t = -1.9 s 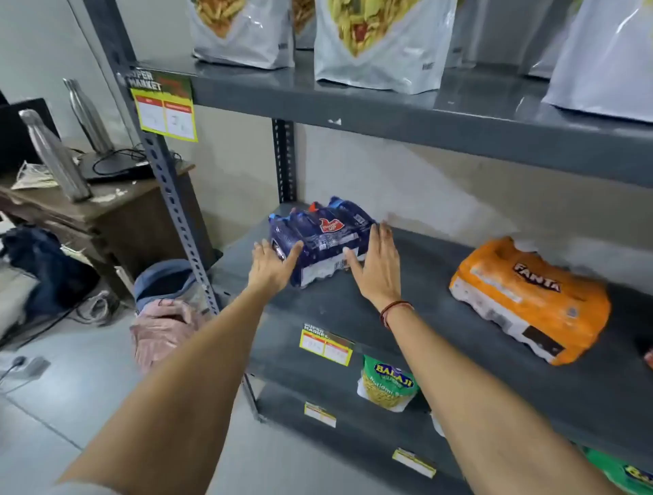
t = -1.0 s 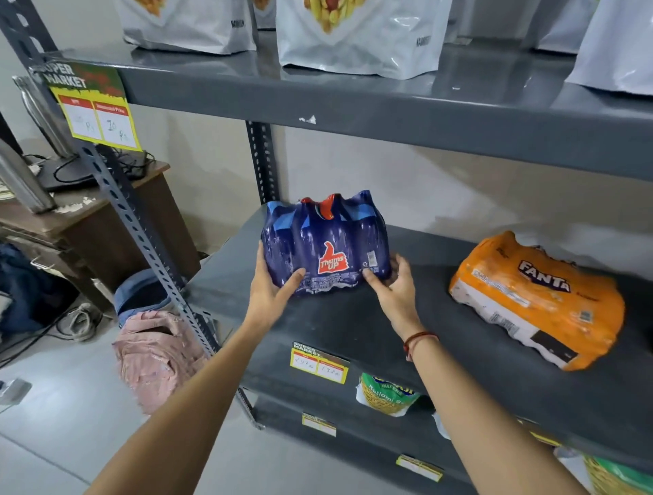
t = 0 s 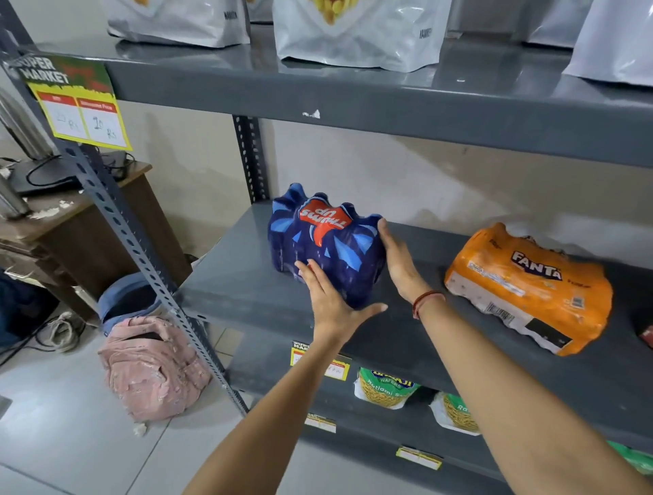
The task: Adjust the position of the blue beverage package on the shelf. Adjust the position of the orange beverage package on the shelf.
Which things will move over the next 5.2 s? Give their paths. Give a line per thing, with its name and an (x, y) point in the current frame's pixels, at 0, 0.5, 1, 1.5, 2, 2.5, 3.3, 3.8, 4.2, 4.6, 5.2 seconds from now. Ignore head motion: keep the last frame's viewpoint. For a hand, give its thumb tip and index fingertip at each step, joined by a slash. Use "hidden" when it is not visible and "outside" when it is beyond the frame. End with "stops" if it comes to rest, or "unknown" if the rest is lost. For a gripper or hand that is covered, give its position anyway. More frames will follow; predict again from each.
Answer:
blue Thums Up bottle pack: (326, 243) (331, 237) (334, 235) (316, 248) (292, 272) stops
orange Fanta bottle pack: (530, 288) (530, 288) (530, 288) (530, 288) (530, 288) (530, 288) (530, 288) (528, 286) (525, 288) (514, 303) (531, 306)
left hand: (387, 305)/(310, 260) (258, 263)/(254, 262) (301, 248)/(286, 241) (280, 271)/(268, 251) (253, 293)/(242, 269) (251, 296)/(241, 272) (461, 324)/(454, 305) (487, 254)/(458, 258) (467, 298)/(442, 279) (460, 326)/(435, 305) (631, 403)/(535, 335)
right hand: (379, 217)/(360, 238) (291, 304)/(303, 283) (362, 255)/(383, 243) (346, 278)/(369, 265) (321, 308)/(349, 291) (318, 315)/(347, 298) (517, 303)/(529, 290) (580, 295)/(574, 304) (567, 342)/(592, 316) (554, 361)/(577, 332) (631, 300)/(591, 288)

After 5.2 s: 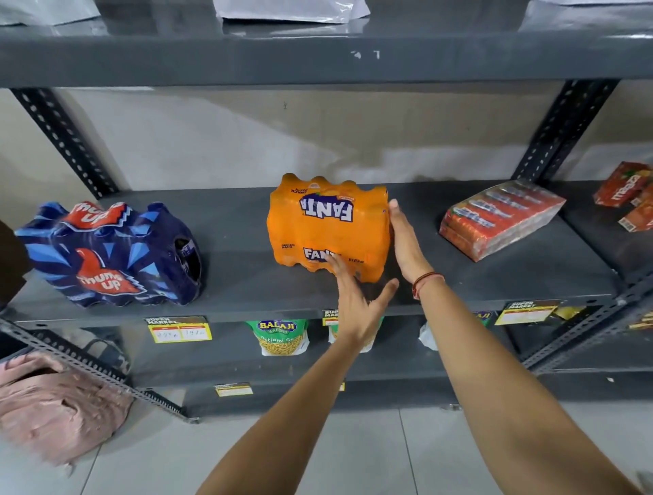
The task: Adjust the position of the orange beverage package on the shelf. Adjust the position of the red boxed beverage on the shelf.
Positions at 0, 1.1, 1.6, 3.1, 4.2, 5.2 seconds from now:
orange Fanta bottle pack: (330, 227) (322, 220) (323, 234) (313, 251) stops
red Maaza juice box pack: (501, 218) (501, 218) (501, 218) (501, 218) (468, 224) (482, 243)
left hand: (396, 277)/(334, 248) (291, 248)/(277, 232) (286, 265)/(270, 243) (373, 305)/(373, 298) (496, 223)/(459, 212) (562, 281)/(517, 240)
right hand: (392, 202)/(381, 202) (359, 211)/(381, 205) (359, 247)/(379, 231) (430, 240)/(429, 236) (531, 208)/(549, 208) (609, 225)/(594, 227)

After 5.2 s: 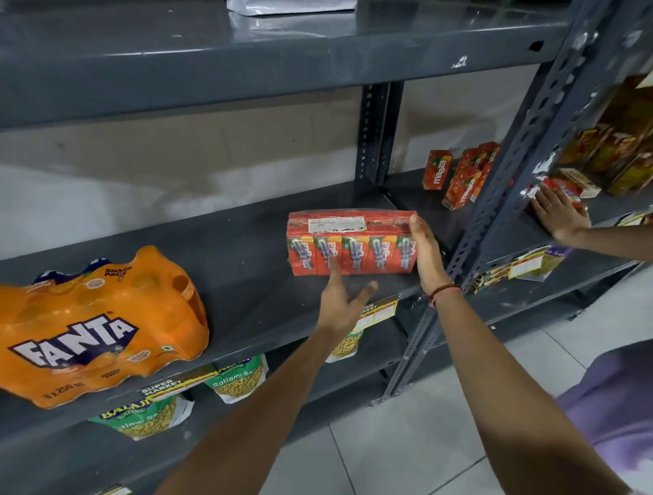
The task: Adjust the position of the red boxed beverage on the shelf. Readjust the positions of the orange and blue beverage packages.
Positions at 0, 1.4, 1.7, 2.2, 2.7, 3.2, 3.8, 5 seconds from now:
red Maaza juice box pack: (352, 243) (322, 235) (322, 236) (334, 257) (336, 259) (331, 260) (359, 249) (395, 237)
left hand: (378, 283)/(339, 250) (301, 269)/(277, 256) (279, 266)/(269, 261) (293, 299)/(273, 288) (300, 303)/(272, 291) (297, 303)/(281, 310) (332, 294)/(316, 298) (61, 398)/(8, 392)
right hand: (407, 219)/(405, 220) (339, 205)/(367, 194) (349, 222)/(370, 215) (367, 251)/(381, 246) (363, 250)/(383, 242) (371, 252)/(381, 248) (406, 240)/(422, 237) (165, 350)/(192, 310)

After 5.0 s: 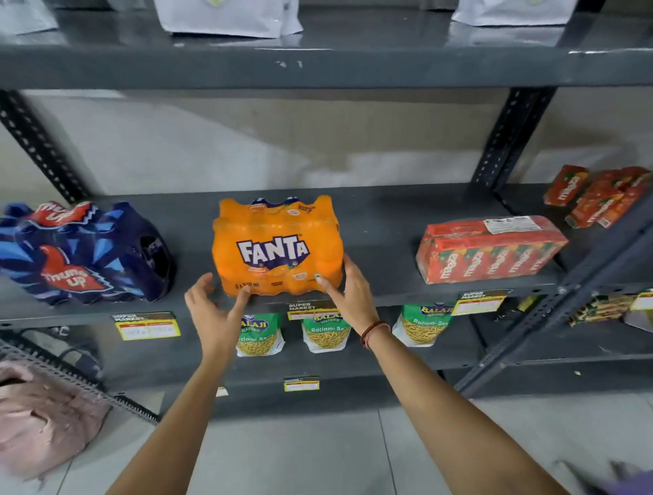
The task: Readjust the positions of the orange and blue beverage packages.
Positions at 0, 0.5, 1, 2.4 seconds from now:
blue Thums Up bottle pack: (80, 253) (80, 253) (80, 253) (97, 251)
orange Fanta bottle pack: (278, 247) (300, 245) (312, 246) (306, 245)
left hand: (248, 289)/(217, 275) (275, 283)/(247, 268) (274, 283)/(256, 269) (49, 273)/(48, 272)
right hand: (317, 277)/(336, 255) (338, 273)/(351, 258) (349, 278)/(366, 261) (138, 288)/(163, 263)

